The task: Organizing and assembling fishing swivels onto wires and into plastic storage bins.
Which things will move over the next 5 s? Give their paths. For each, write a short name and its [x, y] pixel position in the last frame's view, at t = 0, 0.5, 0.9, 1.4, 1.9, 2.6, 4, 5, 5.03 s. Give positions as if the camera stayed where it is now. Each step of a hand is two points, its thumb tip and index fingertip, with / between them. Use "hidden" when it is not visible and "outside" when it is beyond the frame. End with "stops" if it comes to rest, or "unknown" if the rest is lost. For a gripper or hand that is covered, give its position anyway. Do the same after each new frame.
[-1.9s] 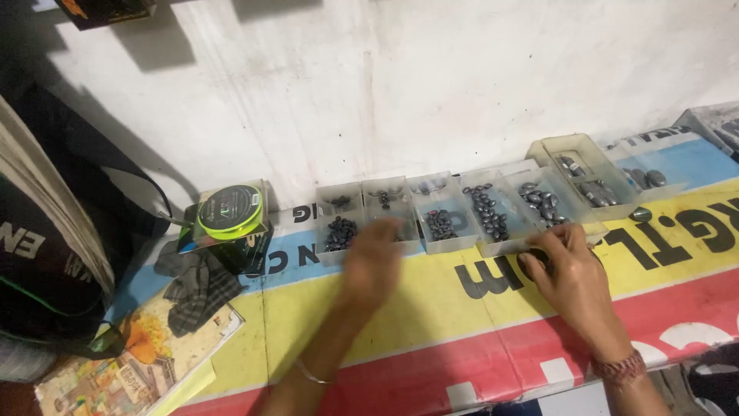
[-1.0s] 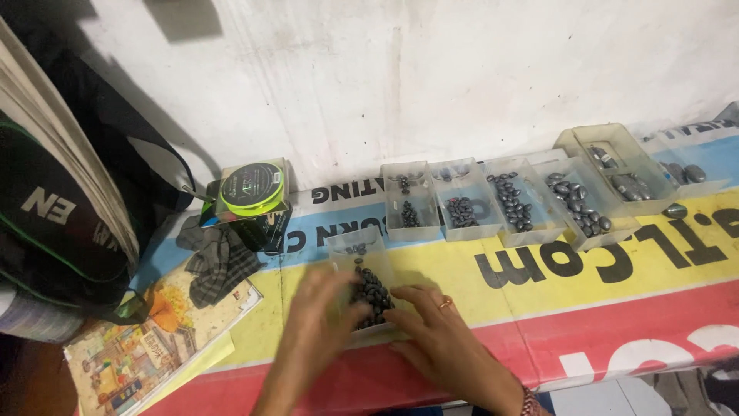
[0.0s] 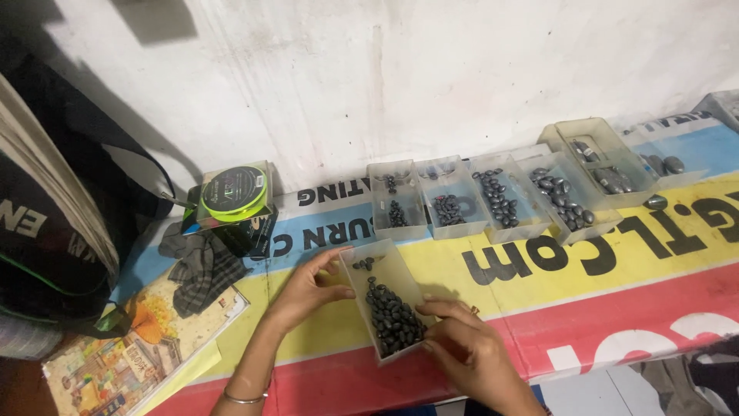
translucent plastic bin: [387, 300] [414, 294] [446, 281] [460, 279] [478, 278] [476, 306] [349, 263] [346, 251] [346, 251]
bunch of small gray oval sinkers: [393, 318] [429, 311] [455, 298] [468, 294] [478, 292] hidden [448, 288] [444, 282] [444, 282]
left hand: [355, 294]/[351, 249] [396, 277]/[386, 245] [429, 252]/[410, 227] [442, 232]/[422, 219] [460, 216]/[430, 220] [489, 304]/[472, 250] [347, 282]/[341, 261] [322, 239]/[341, 233] [321, 244]/[340, 240]
right hand: [425, 340]/[428, 342] [430, 290]/[410, 261] [461, 268]/[434, 249] [510, 255]/[454, 254] [523, 256]/[482, 243] [501, 263]/[459, 257] [454, 326]/[454, 290] [464, 318]/[460, 307] [463, 318]/[460, 307]

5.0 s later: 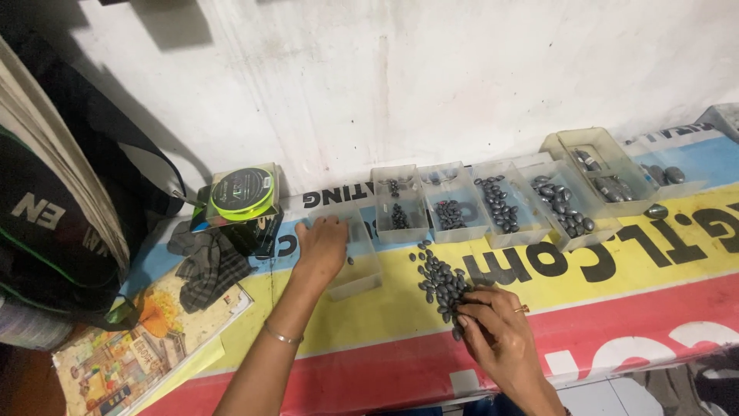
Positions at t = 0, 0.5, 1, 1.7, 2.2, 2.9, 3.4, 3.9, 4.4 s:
left hand: [325, 245]/[343, 241] [337, 257]/[350, 260] [372, 263]/[376, 259] outside [619, 105]/[574, 149] [415, 204]/[400, 217] unknown
right hand: [462, 319]/[459, 308] [464, 320]/[462, 310] [473, 315]/[470, 304] [470, 317]/[468, 304] [470, 311]/[467, 300] [463, 312]/[463, 298] [461, 315]/[461, 303] [426, 302]/[421, 310] [451, 279]/[447, 272]

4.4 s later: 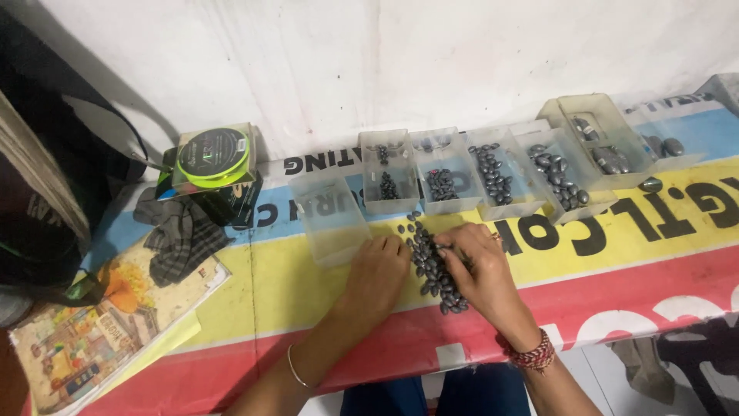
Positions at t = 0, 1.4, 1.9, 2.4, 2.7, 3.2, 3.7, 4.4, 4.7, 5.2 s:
left hand: [399, 259]/[405, 253] [338, 205]/[340, 196] [347, 216]/[349, 211] [404, 238]/[407, 232] [401, 220]/[405, 213] [390, 214]/[389, 205] [338, 202]/[338, 198] [368, 219]/[372, 214] [349, 214]/[350, 211] [411, 265]/[412, 262]
right hand: [439, 252]/[436, 244] [355, 214]/[351, 208] [387, 208]/[385, 201] [417, 202]/[413, 195] [418, 207]/[412, 199] [394, 215]/[390, 206] [384, 224]/[377, 214] [371, 222]/[368, 218] [399, 213]/[392, 213] [423, 219]/[415, 216]

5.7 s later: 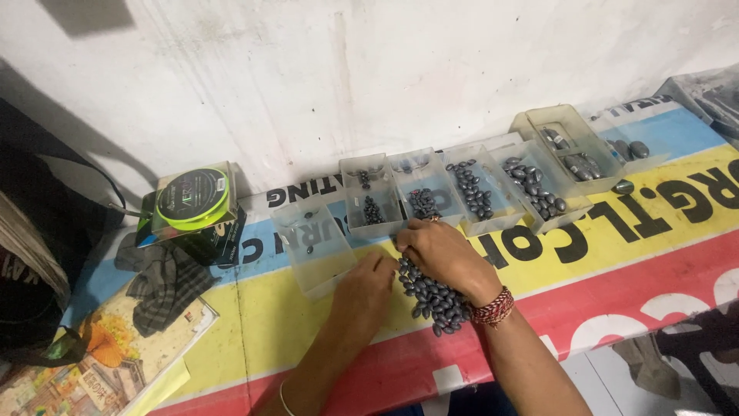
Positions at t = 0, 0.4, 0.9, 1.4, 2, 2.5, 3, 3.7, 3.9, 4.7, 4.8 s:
left hand: [392, 277]/[399, 265] [380, 249]/[389, 242] [375, 249]/[376, 240] [375, 248]/[371, 241] [340, 236]/[339, 229] [328, 233]/[330, 223] [325, 239]/[327, 232] [324, 236]/[330, 232] [361, 249]/[361, 245] [392, 279]/[394, 247] [393, 279]/[392, 248]
right hand: [408, 246]/[408, 253] [397, 270]/[398, 267] [384, 247]/[382, 238] [384, 244]/[381, 235] [385, 240]/[380, 230] [385, 241]/[379, 233] [384, 239]/[378, 229] [347, 245]/[339, 243] [392, 235]/[391, 228] [412, 247]/[393, 248] [405, 240]/[403, 242]

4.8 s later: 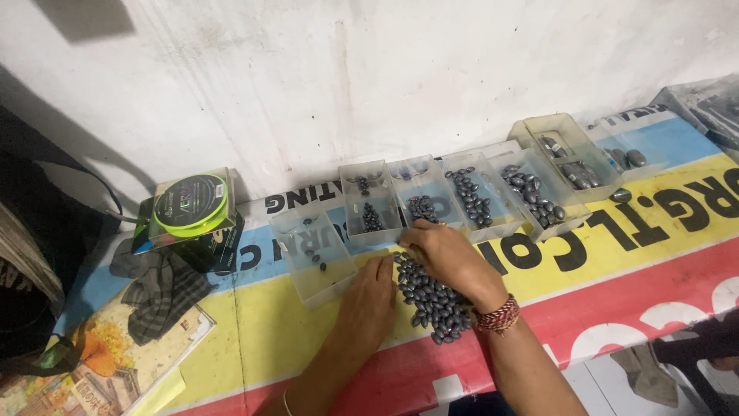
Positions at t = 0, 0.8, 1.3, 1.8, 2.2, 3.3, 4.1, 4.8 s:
left hand: [393, 287]/[391, 255] [396, 273]/[402, 263] [389, 278]/[398, 267] [387, 268]/[391, 263] [388, 263]/[386, 259] [325, 248]/[326, 242] [331, 256]/[337, 258] [396, 275]/[399, 267]
right hand: [405, 247]/[403, 249] [422, 249]/[413, 253] [419, 254]/[404, 255] [410, 257]/[408, 262] [404, 258]/[406, 266] [369, 253]/[362, 246] [361, 254]/[353, 252] [412, 262]/[413, 261]

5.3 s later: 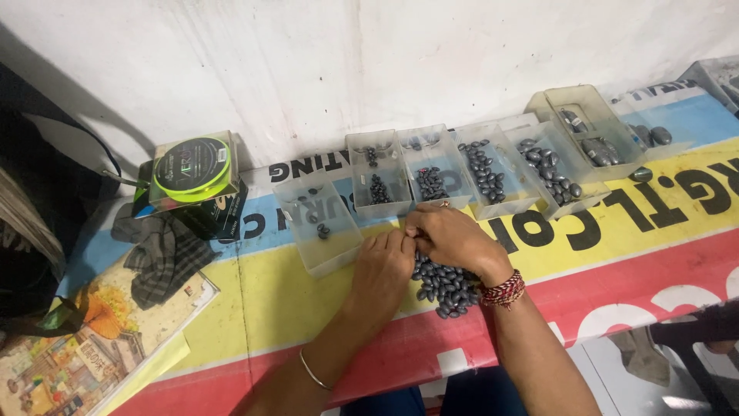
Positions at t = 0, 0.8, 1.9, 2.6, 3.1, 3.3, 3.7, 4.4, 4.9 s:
left hand: [402, 252]/[407, 249] [410, 247]/[414, 248] [375, 226]/[385, 218] [374, 234]/[373, 228] [337, 217]/[337, 214] [366, 232]/[366, 225] [358, 226]/[355, 221] [406, 258]/[408, 255] [400, 250]/[413, 240]
right hand: [417, 242]/[416, 238] [425, 228]/[422, 227] [414, 221]/[410, 208] [378, 227]/[368, 215] [381, 224]/[371, 216] [382, 224]/[372, 217] [380, 223]/[379, 218] [425, 240]/[425, 240] [415, 253]/[417, 247]

